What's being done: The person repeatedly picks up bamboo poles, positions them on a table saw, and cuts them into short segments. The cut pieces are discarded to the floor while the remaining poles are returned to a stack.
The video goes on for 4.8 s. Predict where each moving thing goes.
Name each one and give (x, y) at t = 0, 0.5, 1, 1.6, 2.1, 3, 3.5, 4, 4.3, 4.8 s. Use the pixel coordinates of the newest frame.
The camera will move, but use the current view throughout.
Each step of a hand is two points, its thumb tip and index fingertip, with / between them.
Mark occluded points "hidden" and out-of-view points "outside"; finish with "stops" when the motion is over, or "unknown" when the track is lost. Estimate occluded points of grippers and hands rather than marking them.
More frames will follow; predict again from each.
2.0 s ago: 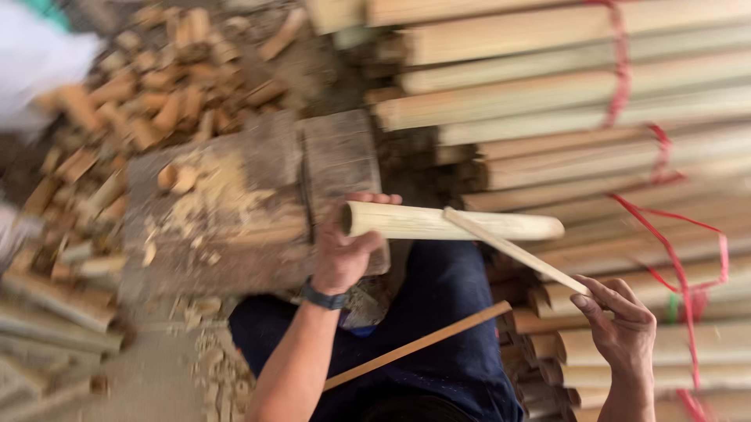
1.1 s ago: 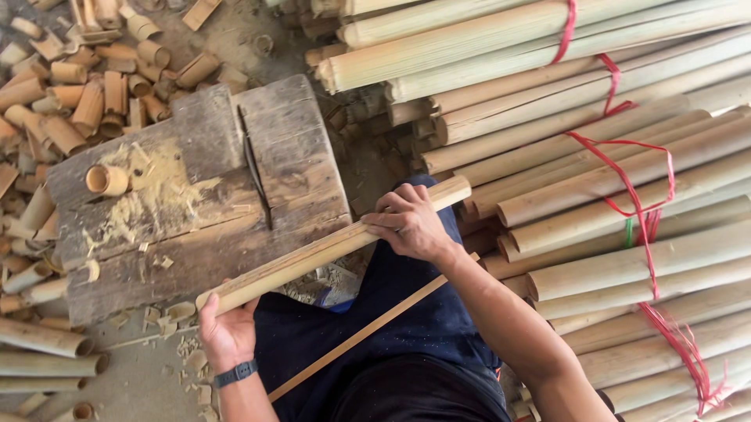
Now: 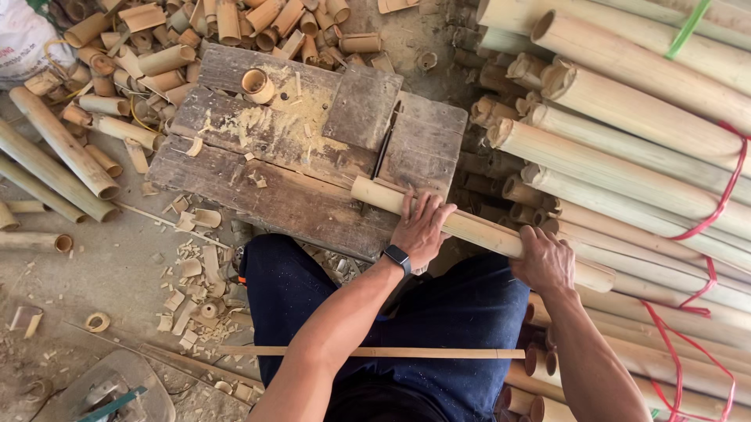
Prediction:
thin bamboo measuring stick: (469, 216) (472, 210) (475, 204) (482, 207) (462, 216) (416, 235) (482, 271) (546, 325) (603, 318) (605, 348)
pale bamboo pole: (481, 233) (484, 226) (486, 216) (485, 217) (486, 244) (168, 241) outside hidden hidden hidden
tan bamboo pole: (682, 360) (682, 360) (682, 360) (682, 360) (682, 360) (682, 360) (682, 360) (682, 360) (682, 360) (687, 344)
left hand: (444, 235)/(451, 205) (451, 229)/(455, 196) (463, 221)/(457, 196) (463, 230)/(459, 200) (417, 245)/(420, 210) (167, 342)/(191, 334) (85, 159)/(97, 160) outside (531, 228)/(531, 221) (539, 332)/(539, 297)
right hand: (515, 260)/(524, 239) (513, 255)/(528, 229) (508, 245)/(546, 248) (517, 236)/(549, 245) (532, 239)/(558, 262) (495, 252)/(494, 252) (543, 310)/(524, 312) (566, 355)/(556, 371) (603, 377)/(595, 387) (605, 397)/(602, 401)

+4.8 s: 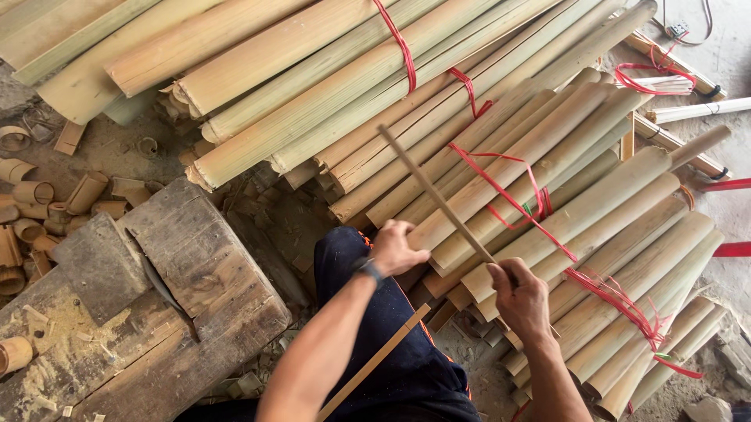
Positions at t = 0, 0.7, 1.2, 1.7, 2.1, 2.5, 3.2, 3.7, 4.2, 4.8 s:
thin bamboo measuring stick: (462, 229) (299, 314) (299, 309) (293, 268) (310, 231) (309, 220) (314, 208) (320, 201) (314, 193) (296, 265)
tan bamboo pole: (510, 164) (303, 312) (300, 312) (309, 276) (327, 236) (322, 226) (321, 219) (320, 214) (309, 209) (93, 396)
left hand: (429, 254)/(411, 226) (216, 412)/(213, 388) (207, 396)/(207, 389) (203, 323)/(165, 326) (308, 266)/(279, 246) (309, 257)/(278, 234) (302, 251)/(275, 231) (306, 242)/(282, 216) (292, 242)/(254, 214) outside
right hand: (490, 265)/(494, 267) (339, 285)/(325, 278) (336, 288)/(320, 273) (366, 261)/(350, 228) (361, 238)/(343, 206) (354, 231)/(339, 197) (372, 216)/(376, 187) (362, 222)/(375, 184) (342, 215)/(370, 178) (328, 259)/(349, 236)

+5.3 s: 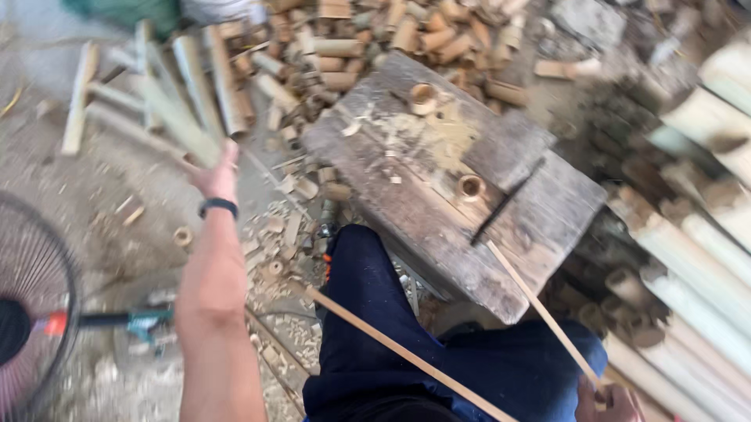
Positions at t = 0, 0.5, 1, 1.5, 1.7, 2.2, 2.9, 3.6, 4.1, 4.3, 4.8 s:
thin bamboo measuring stick: (552, 322) outside outside (591, 365) (569, 360) (566, 357) (590, 305) (594, 281) (607, 278) (607, 283) (594, 292)
tan bamboo pole: (176, 117) hidden hidden hidden hidden hidden (208, 98) stops
greenish bamboo pole: hidden outside outside (627, 402) (595, 385) (603, 389) (619, 334) (605, 298) (614, 291) (611, 292) (620, 291)
left hand: (239, 151)/(193, 156) (629, 351)/(641, 342) outside/(633, 406) (438, 270)/(452, 258) (418, 260)/(420, 252) (431, 257)/(433, 255) (555, 324)/(590, 298) (562, 288)/(582, 263) (575, 285)/(590, 261) (582, 294)/(590, 258) (578, 282)/(592, 245)
right hand: (581, 373)/(596, 393) outside outside (614, 401)/(626, 384) (595, 394)/(599, 377) (590, 389)/(591, 369) (617, 377)/(637, 355) (616, 340)/(639, 316) (611, 326)/(658, 328) (613, 326)/(652, 330) (633, 300)/(654, 331)

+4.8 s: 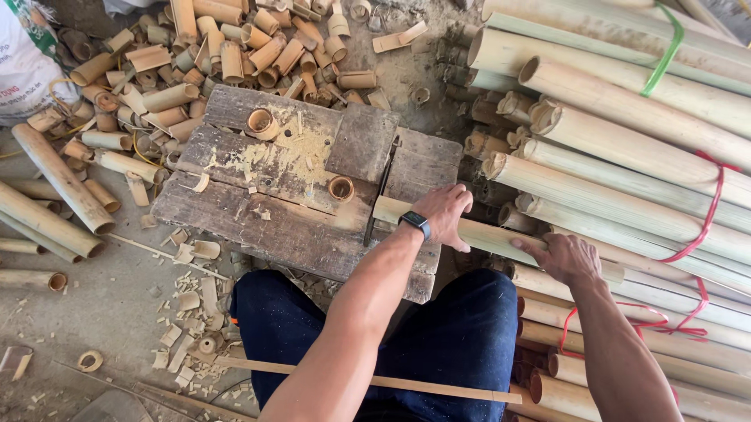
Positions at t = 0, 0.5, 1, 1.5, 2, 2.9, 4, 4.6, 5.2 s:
thin bamboo measuring stick: (479, 251) (463, 270) (469, 281) (662, 384) (616, 408) (509, 336) (459, 308) (486, 254) (488, 240)
greenish bamboo pole: (498, 241) (424, 221) outside hidden hidden hidden hidden hidden hidden
pale bamboo pole: hidden hidden hidden hidden (647, 318) (495, 334) (469, 323) (492, 272) (492, 253)
left hand: (465, 247)/(463, 209) (331, 312)/(311, 278) (64, 209)/outside (531, 294)/(537, 277) (516, 310)/(528, 276) (346, 311)/(354, 284) (344, 266)/(343, 263) (464, 276)/(468, 246) (467, 262)/(465, 230)
right hand: (513, 244)/(544, 260) (533, 284)/(551, 292) (525, 312)/(535, 326) outside outside (536, 362)/(544, 343) (486, 344)/(498, 307) (511, 297)/(521, 264) (510, 280)/(522, 244)

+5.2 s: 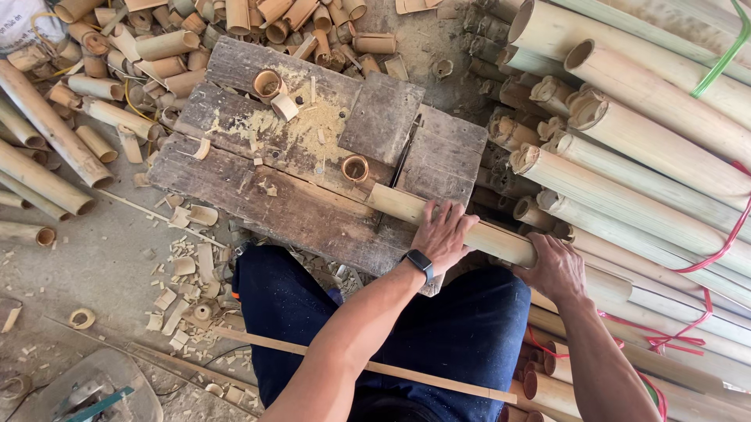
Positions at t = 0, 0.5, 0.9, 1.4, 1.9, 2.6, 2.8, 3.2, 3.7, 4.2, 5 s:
thin bamboo measuring stick: (493, 227) (501, 225) (504, 222) hidden hidden (469, 280) (489, 302) (537, 354) (615, 393) (587, 407) (676, 375)
pale bamboo pole: (498, 243) (501, 237) (499, 233) (510, 239) (496, 322) (83, 227) outside outside hidden hidden hidden
left hand: (469, 249)/(470, 217) (473, 241)/(482, 215) (462, 227)/(468, 201) (486, 244)/(480, 210) (382, 343)/(371, 309) (150, 294)/(164, 294) (77, 170)/(74, 190) (117, 105)/(37, 89) (556, 297)/(565, 279) (546, 360)/(532, 321) (517, 347)/(507, 309)
right hand: (513, 271)/(529, 235) (512, 269)/(546, 249) (508, 254)/(549, 250) (526, 235)/(551, 256) (525, 287)/(552, 312) (547, 282)/(548, 288) (565, 307)/(562, 321) (584, 394)/(567, 403) outside outside (673, 371)/(649, 363)

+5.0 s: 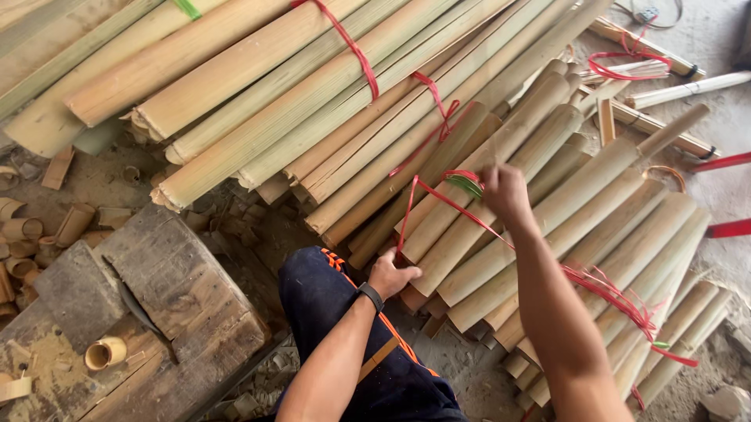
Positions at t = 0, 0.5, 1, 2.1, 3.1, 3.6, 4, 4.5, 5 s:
thin bamboo measuring stick: (495, 164) (466, 134) hidden (310, 303) (278, 338) (299, 314) (294, 253) (287, 233) (286, 221)
olive green bamboo pole: (422, 185) (432, 188) (531, 128) (276, 342) (280, 349) (296, 326) (295, 265) (289, 244) (287, 234)
left hand: (415, 267)/(391, 247) (378, 256)/(374, 263) (402, 220)/(419, 231) (182, 399)/(199, 372) (213, 385)/(211, 378) (218, 360)/(228, 352) (290, 294)/(260, 276) (288, 262)/(255, 243) (273, 251)/(262, 234)
right hand: (488, 165)/(479, 174) (444, 147)/(459, 154) (569, 105)/(588, 99) (354, 294)/(331, 288) (300, 330)/(290, 325) (336, 309)/(317, 293) (330, 254)/(315, 241) (323, 236)/(308, 219) (307, 244)/(320, 205)

